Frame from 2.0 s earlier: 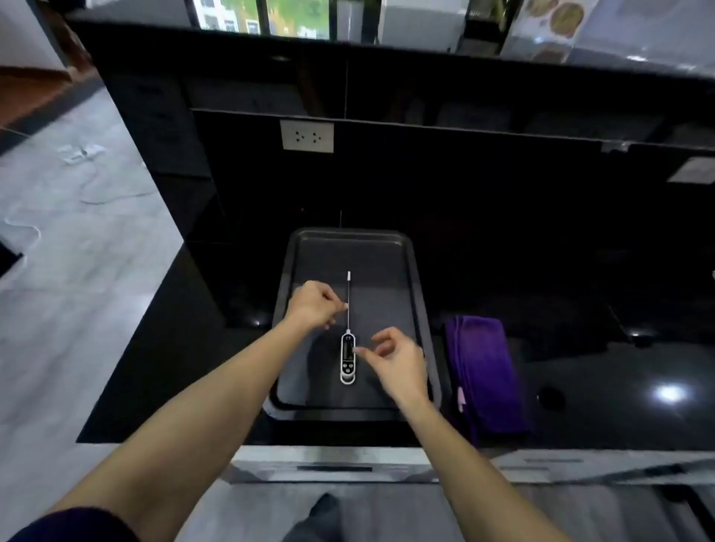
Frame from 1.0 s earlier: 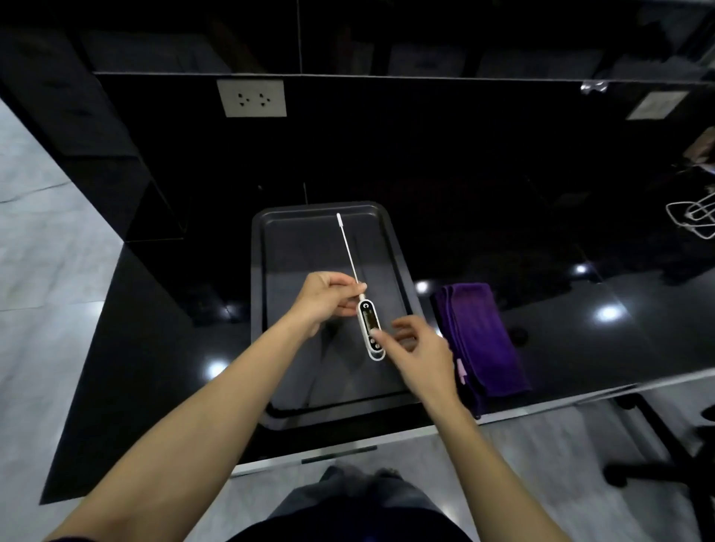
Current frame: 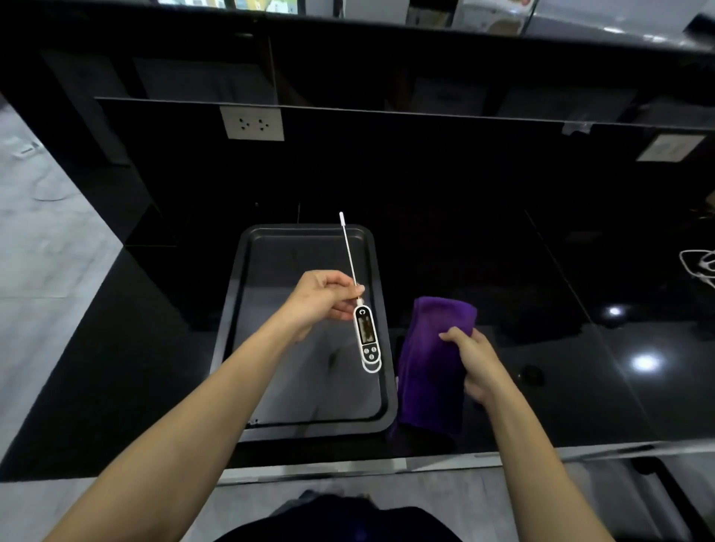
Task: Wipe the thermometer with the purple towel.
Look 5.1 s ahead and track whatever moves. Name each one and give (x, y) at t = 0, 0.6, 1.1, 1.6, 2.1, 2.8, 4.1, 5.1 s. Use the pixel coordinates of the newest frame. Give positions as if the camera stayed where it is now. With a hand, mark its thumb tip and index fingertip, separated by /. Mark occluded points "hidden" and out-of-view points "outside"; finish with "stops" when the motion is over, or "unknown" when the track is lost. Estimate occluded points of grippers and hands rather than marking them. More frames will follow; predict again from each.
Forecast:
digital probe thermometer: (364, 320) (331, 306) (297, 302) (281, 306) (277, 312) (272, 279) (266, 277) (282, 271)
purple towel: (436, 363) (358, 368) (323, 361) (305, 366) (291, 308) (268, 316) (268, 322) (302, 337)
left hand: (363, 290)/(360, 293) (322, 279)/(320, 280) (294, 272)/(293, 274) (272, 250)/(275, 251) (278, 254)/(277, 258) (271, 249)/(271, 252) (257, 222)/(258, 224) (267, 209)/(271, 212)
right hand: (438, 336)/(436, 327) (366, 334)/(351, 331) (310, 335)/(317, 319) (294, 335)/(302, 324) (310, 344)/(296, 290) (286, 350)/(265, 303) (289, 351)/(270, 304) (319, 287)/(305, 285)

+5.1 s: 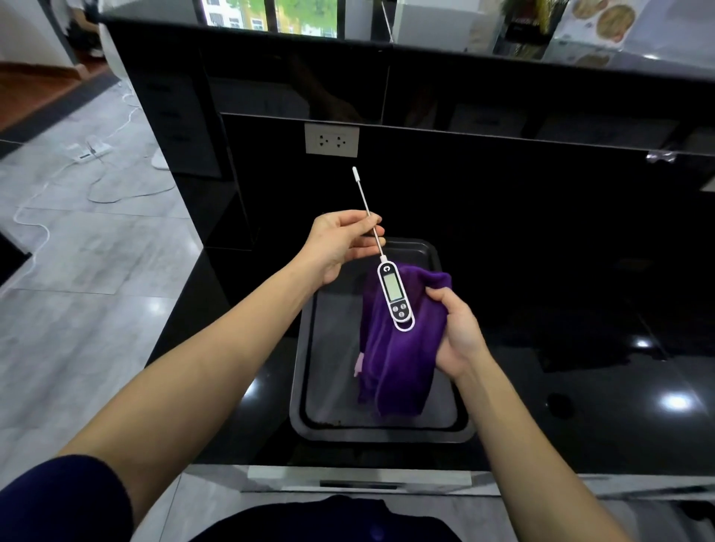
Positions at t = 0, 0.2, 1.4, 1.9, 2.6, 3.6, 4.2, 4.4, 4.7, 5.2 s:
digital probe thermometer: (389, 277) (389, 282) (377, 294) (382, 302) (381, 292) (374, 274) (366, 305) (339, 322) (330, 345) (344, 353)
purple towel: (401, 342) (405, 343) (404, 346) (396, 354) (394, 362) (377, 354) (387, 360) (397, 339) (411, 314) (412, 304)
left hand: (374, 219)/(378, 222) (377, 221)/(382, 225) (379, 233)/(379, 235) (389, 240)/(389, 241) (376, 232)/(377, 233) (338, 225)/(342, 225) (373, 244)/(376, 246) (378, 274)/(380, 276) (385, 307)/(383, 311) (391, 309)/(390, 316)
right hand: (419, 295)/(401, 292) (417, 291)/(395, 291) (411, 300)/(393, 288) (380, 297)/(378, 299) (383, 309)/(382, 312) (389, 316)/(389, 308) (391, 312)/(382, 311) (424, 293)/(401, 295) (440, 273)/(417, 275) (427, 267)/(422, 271)

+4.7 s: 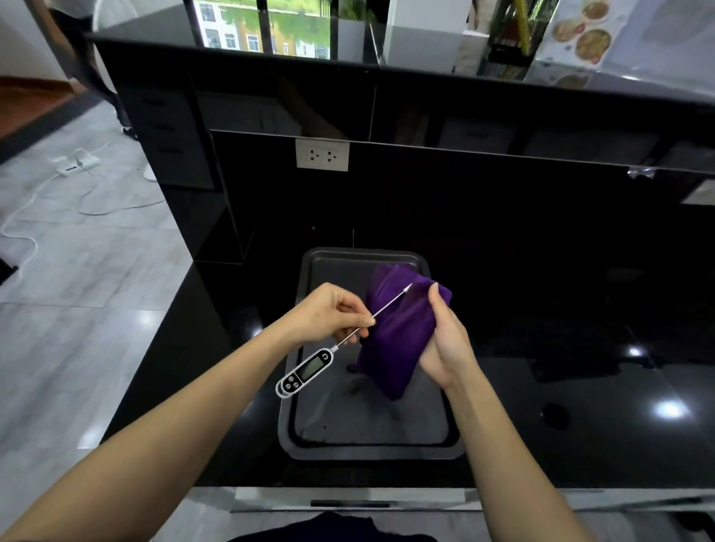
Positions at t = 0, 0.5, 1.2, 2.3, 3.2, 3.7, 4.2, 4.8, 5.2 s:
digital probe thermometer: (318, 361) (333, 369) (344, 349) (359, 355) (370, 329) (369, 325) (374, 320) (370, 334) (370, 336)
purple towel: (400, 329) (401, 318) (406, 325) (427, 305) (395, 332) (389, 347) (389, 335) (399, 310) (399, 314)
left hand: (374, 322)/(372, 326) (380, 324)/(379, 330) (342, 357)/(343, 351) (356, 361)/(361, 358) (368, 335)/(369, 329) (375, 334)/(371, 329) (375, 326)/(376, 325) (368, 340)/(368, 339) (366, 345)/(368, 343)
right hand: (429, 288)/(406, 289) (415, 281)/(411, 285) (426, 286)/(419, 291) (448, 270)/(440, 273) (396, 297)/(396, 294) (381, 304)/(390, 301) (386, 293)/(388, 291) (406, 271)/(407, 272) (407, 274)/(407, 275)

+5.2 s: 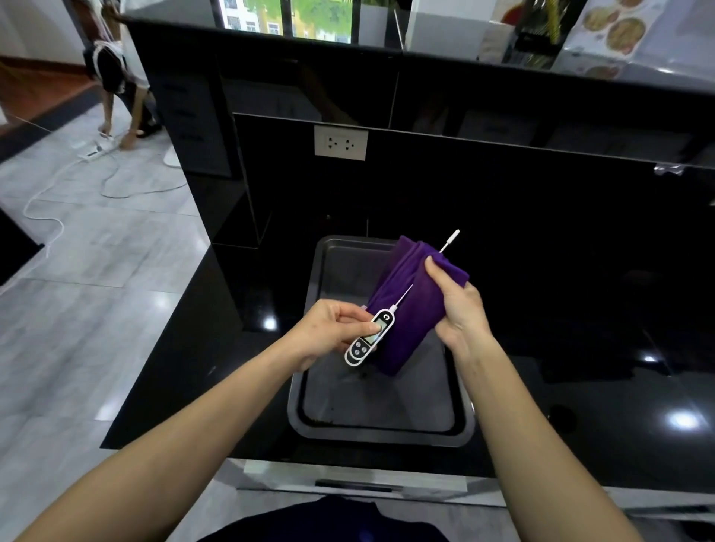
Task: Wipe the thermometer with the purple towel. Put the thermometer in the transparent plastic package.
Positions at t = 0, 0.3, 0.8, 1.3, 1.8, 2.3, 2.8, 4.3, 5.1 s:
digital probe thermometer: (381, 322) (383, 304) (384, 311) (385, 317) (376, 291) (382, 305) (388, 285) (413, 352) (403, 341)
purple towel: (411, 302) (399, 329) (398, 347) (405, 355) (397, 366) (396, 353) (408, 357) (514, 352) (518, 353)
left hand: (377, 330)/(379, 328) (382, 313)/(377, 310) (385, 304)/(375, 306) (392, 269)/(391, 269) (365, 248)/(364, 249) (384, 257)/(382, 258) (384, 238)/(384, 241) (420, 315)/(414, 312) (412, 306)/(400, 311)
right hand: (421, 263)/(420, 264) (397, 287)/(394, 286) (386, 300)/(388, 295) (383, 310)/(386, 302) (382, 328)/(390, 315) (379, 310)/(388, 300) (402, 320)/(404, 310) (490, 355)/(507, 323) (486, 376)/(495, 344)

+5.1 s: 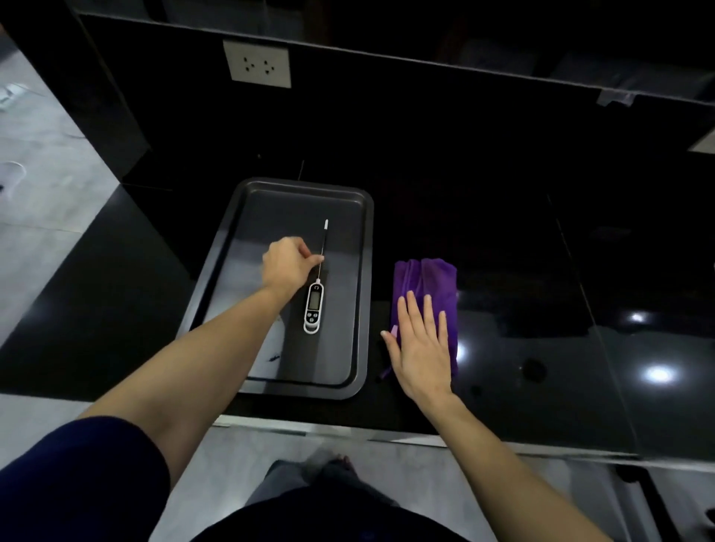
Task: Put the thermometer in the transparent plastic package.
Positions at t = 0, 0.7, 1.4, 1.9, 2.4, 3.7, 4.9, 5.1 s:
digital probe thermometer: (316, 293) (311, 297) (311, 297) (311, 297) (311, 297) (311, 297) (317, 278) (315, 282)
white drawer: (313, 430) (313, 430) (270, 410) (258, 453) (267, 468) stops
transparent plastic package: hidden hidden hidden (201, 535) (201, 535) (206, 467) (200, 285) (197, 275)
left hand: (323, 256)/(311, 260) (257, 420)/(252, 422) (229, 424)/(261, 426) (199, 501)/(246, 491) (176, 486)/(152, 467) (197, 484)/(191, 485) (213, 306)/(215, 314) (216, 301)/(216, 303)
right hand: (388, 330)/(406, 298) (350, 429)/(377, 389) (350, 422)/(380, 387) (351, 419)/(382, 386) (350, 420)/(379, 387) (336, 436)/(370, 390) (308, 279)/(326, 286) (303, 280)/(307, 284)

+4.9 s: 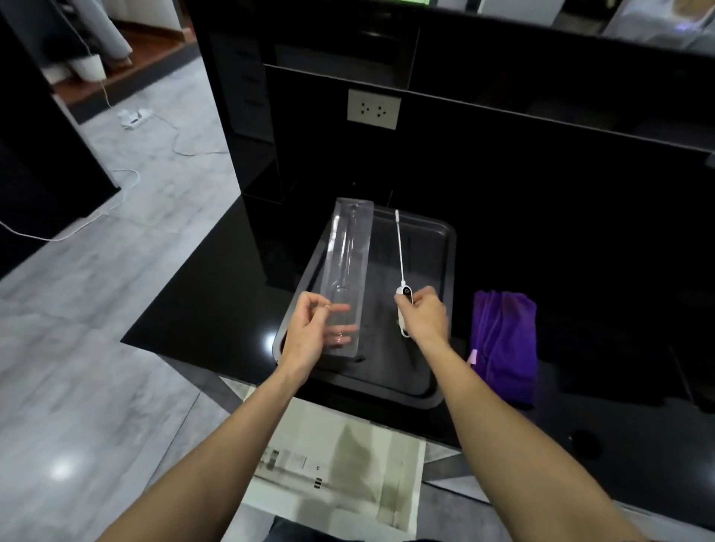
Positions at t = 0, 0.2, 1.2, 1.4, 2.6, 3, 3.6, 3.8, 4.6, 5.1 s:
digital probe thermometer: (404, 295) (408, 296) (354, 297) (348, 300) (282, 298) (269, 311) (264, 318) (258, 307) (291, 240) (301, 235)
transparent plastic package: (347, 277) (345, 269) (338, 266) (335, 272) (259, 272) (247, 283) (241, 290) (232, 279) (261, 205) (269, 194)
white printed backing card: (316, 475) (316, 475) (316, 475) (316, 475) (316, 475) (316, 475) (300, 475) (283, 460) (329, 398) (342, 399)
left hand: (325, 303)/(327, 310) (328, 299)/(329, 300) (335, 301)/(347, 283) (330, 307)/(343, 290) (262, 306)/(276, 289) (249, 318)/(265, 301) (245, 327)/(263, 309) (239, 315)/(257, 298) (277, 252)/(286, 231) (292, 243)/(299, 221)
right hand: (399, 294)/(412, 303) (399, 293)/(402, 297) (341, 297)/(357, 297) (332, 303)/(351, 299) (290, 415)/(293, 436) (306, 462)/(314, 448) (311, 464)/(306, 460) (297, 448)/(294, 452) (346, 362)/(343, 376) (354, 352)/(345, 365)

